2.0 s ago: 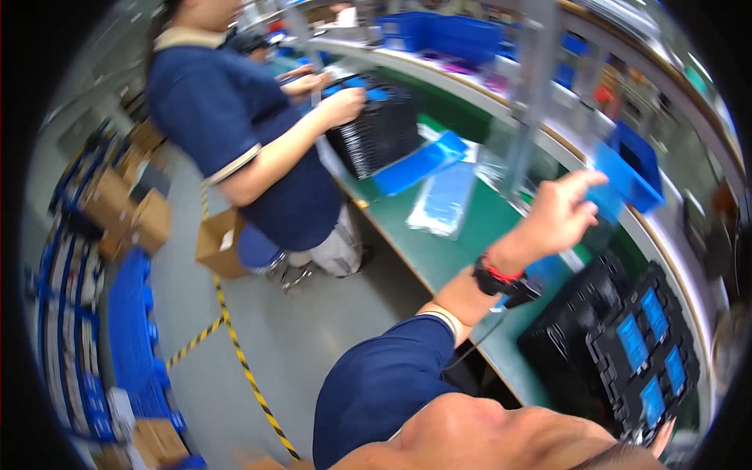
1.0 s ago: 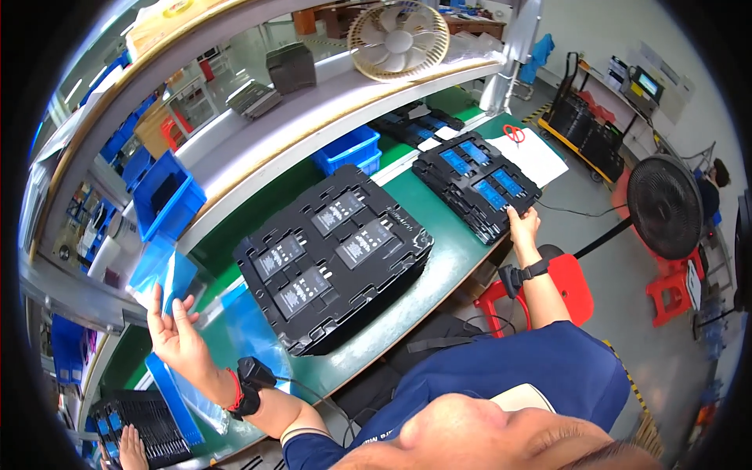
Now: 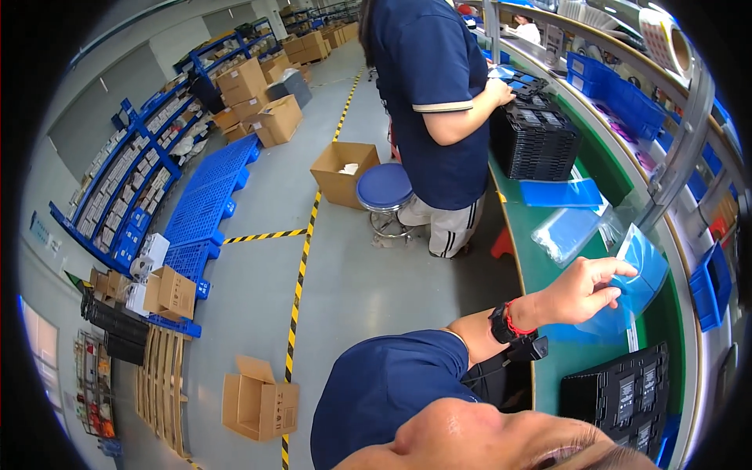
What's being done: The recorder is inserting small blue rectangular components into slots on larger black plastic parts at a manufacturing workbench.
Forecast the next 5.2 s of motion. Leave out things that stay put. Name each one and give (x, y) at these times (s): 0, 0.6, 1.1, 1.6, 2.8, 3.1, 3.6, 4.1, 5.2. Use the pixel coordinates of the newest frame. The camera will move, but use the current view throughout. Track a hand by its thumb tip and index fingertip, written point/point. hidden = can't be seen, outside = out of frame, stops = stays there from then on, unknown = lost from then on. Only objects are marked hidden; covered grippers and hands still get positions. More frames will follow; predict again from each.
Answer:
clear backing sheet for blue films: (639, 268) (642, 293) (644, 298) (691, 312) (686, 270) (684, 263) (683, 266) (683, 272) (686, 266)
left hand: (614, 293)/(633, 273) (616, 317)/(637, 297) (619, 320)/(641, 302) (657, 332)/(680, 314) unknown
right hand: outside outside/(627, 468) outside/(627, 467) outside (629, 445)/(642, 443) (636, 446)/(644, 447) (629, 453)/(633, 455) outside/(625, 460) (638, 386)/(650, 379)

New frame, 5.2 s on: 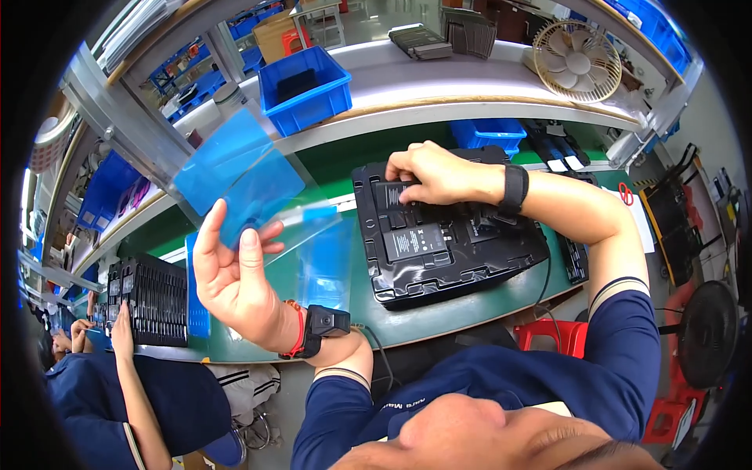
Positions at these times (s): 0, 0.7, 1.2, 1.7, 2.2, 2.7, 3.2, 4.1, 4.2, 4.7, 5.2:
clear backing sheet for blue films: (240, 176) (244, 174) (246, 172) (344, 159) (416, 239) (414, 250) (323, 214) (341, 213) (341, 213) (381, 210) (425, 244)
blue rectangular film: hidden hidden hidden hidden hidden (472, 257) (483, 179) (472, 186) stops
blue rectangular film: hidden hidden hidden hidden hidden hidden (312, 173) (337, 174) (337, 174) (392, 168) (439, 201)
right hand: (405, 202)/(399, 182) (434, 249)/(423, 226) (435, 250)/(441, 241) (443, 197)/(437, 130) (470, 266)/(481, 252) (506, 257)/(516, 249) (500, 176)/(510, 180) (487, 179)/(497, 181) (486, 180)/(496, 181) (477, 180)/(486, 153) (446, 227)/(444, 210)

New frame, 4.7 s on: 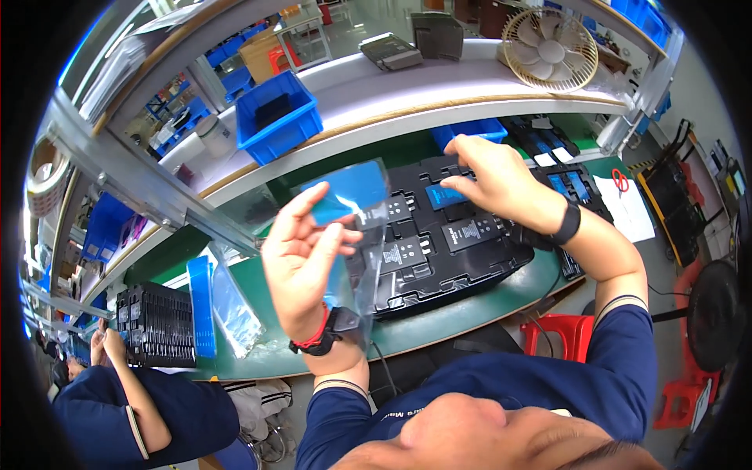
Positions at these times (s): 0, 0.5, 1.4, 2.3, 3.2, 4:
clear backing sheet for blue films: (350, 229) (394, 259) (421, 293) (319, 256) (320, 251) (541, 317)
blue rectangular film: (348, 192) (392, 220) (449, 205) (470, 225) (467, 232) (500, 227)
left hand: (338, 227)/(320, 184) (389, 248)/(378, 178) (409, 277)/(438, 212) (287, 248)/(243, 189) (297, 243)/(254, 186) (420, 415)/(384, 415)
right hand: (452, 186)/(458, 158) (416, 240)/(411, 224) (465, 220)/(462, 183) (484, 212)/(496, 215) (482, 223)/(495, 221) (552, 314)/(548, 316)

